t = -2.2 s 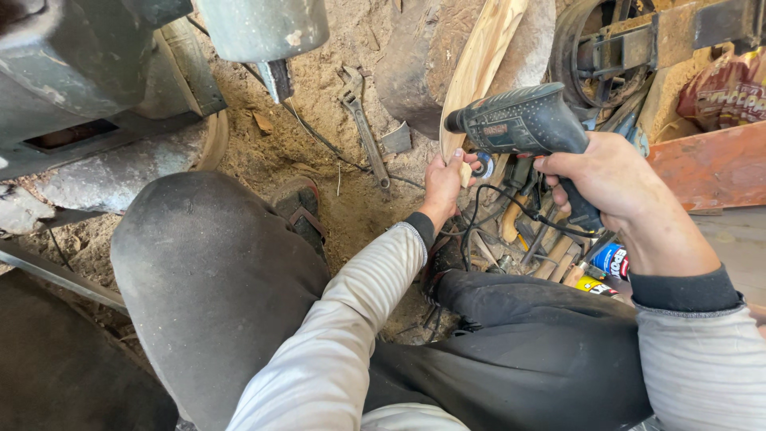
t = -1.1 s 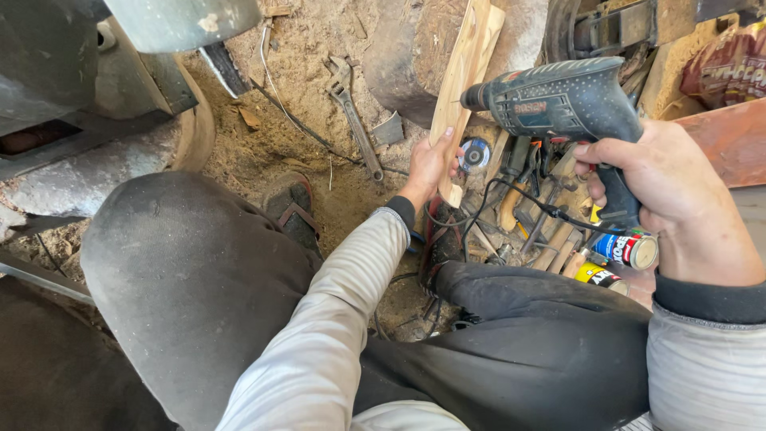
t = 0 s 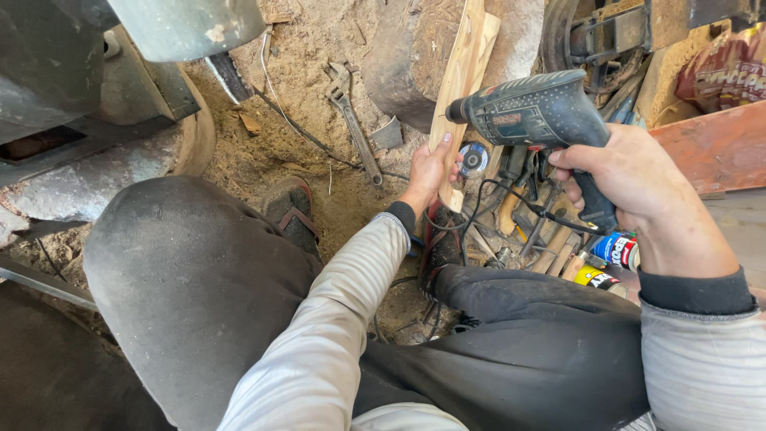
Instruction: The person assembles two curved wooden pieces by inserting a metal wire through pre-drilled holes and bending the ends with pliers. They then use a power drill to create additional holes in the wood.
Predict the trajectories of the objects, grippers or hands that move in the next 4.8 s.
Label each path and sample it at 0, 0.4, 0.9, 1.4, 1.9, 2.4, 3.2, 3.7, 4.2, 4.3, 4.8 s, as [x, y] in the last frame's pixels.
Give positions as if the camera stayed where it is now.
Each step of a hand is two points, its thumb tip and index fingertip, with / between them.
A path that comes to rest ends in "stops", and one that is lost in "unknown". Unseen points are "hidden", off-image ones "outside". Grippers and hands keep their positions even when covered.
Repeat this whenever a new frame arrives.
dark green corded power drill: [534, 115] [531, 117] [516, 118] [524, 116] [514, 117] [559, 117] [538, 142] [534, 140] [529, 140] [526, 140] [514, 139]
curved wooden piece assembly: [457, 96] [458, 95] [458, 92] [457, 92] [458, 92] [450, 103] [448, 132] stops
left hand: [451, 128]/[460, 140] [451, 127]/[460, 142] [450, 128]/[459, 141] [450, 127]/[460, 139] [450, 128]/[461, 139] [446, 148]/[451, 146] [454, 147]/[460, 151] stops
right hand: [555, 158]/[543, 150] [549, 158]/[544, 157] [534, 158]/[523, 152] [543, 157]/[533, 155] [532, 157]/[525, 156] [583, 165]/[579, 166] [560, 190]/[553, 183] [554, 187]/[548, 180] [548, 186]/[541, 185] [545, 186]/[539, 185] [532, 184]/[530, 182]

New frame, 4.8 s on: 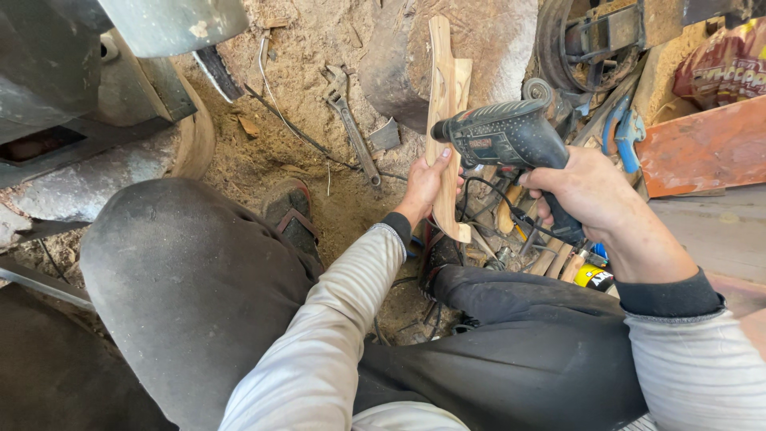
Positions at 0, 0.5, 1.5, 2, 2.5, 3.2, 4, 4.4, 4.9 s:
dark green corded power drill: [505, 136] [508, 138] [549, 134] [531, 132] [526, 132] [504, 132] [506, 131] [547, 134] [578, 139]
curved wooden piece assembly: [443, 135] [443, 136] [440, 150] [442, 154] [442, 154] [444, 155] [445, 155] [441, 157] [434, 191]
left hand: [450, 146]/[456, 153] [450, 146]/[455, 150] [448, 147]/[453, 150] [450, 153]/[454, 159] [450, 154]/[453, 159] [450, 152]/[454, 158] [450, 152]/[455, 158] [447, 159]/[452, 162] [456, 172]/[445, 172]
right hand: [524, 180]/[523, 179] [527, 180]/[519, 175] [570, 181]/[561, 174] [550, 178]/[536, 171] [544, 176]/[533, 172] [521, 176]/[525, 175] [522, 174]/[522, 172] [568, 182]/[560, 178] [589, 185]/[580, 185]

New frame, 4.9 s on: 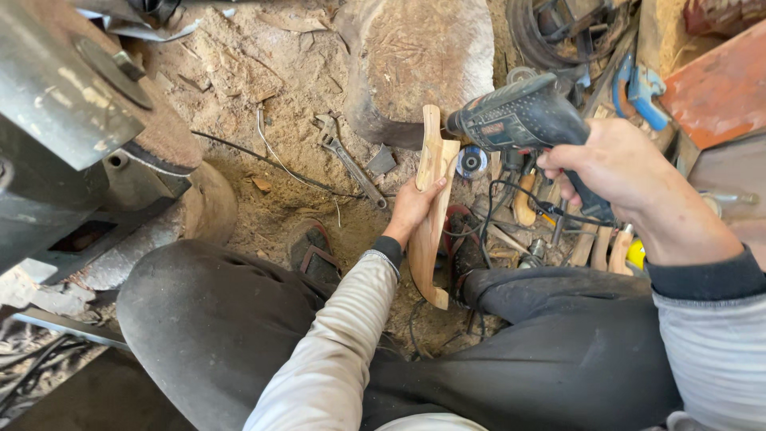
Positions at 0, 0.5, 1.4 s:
dark green corded power drill: [521, 120] [502, 121] [494, 120]
right hand: [546, 160]/[538, 162] [521, 157]/[523, 162] [514, 154]/[519, 162]

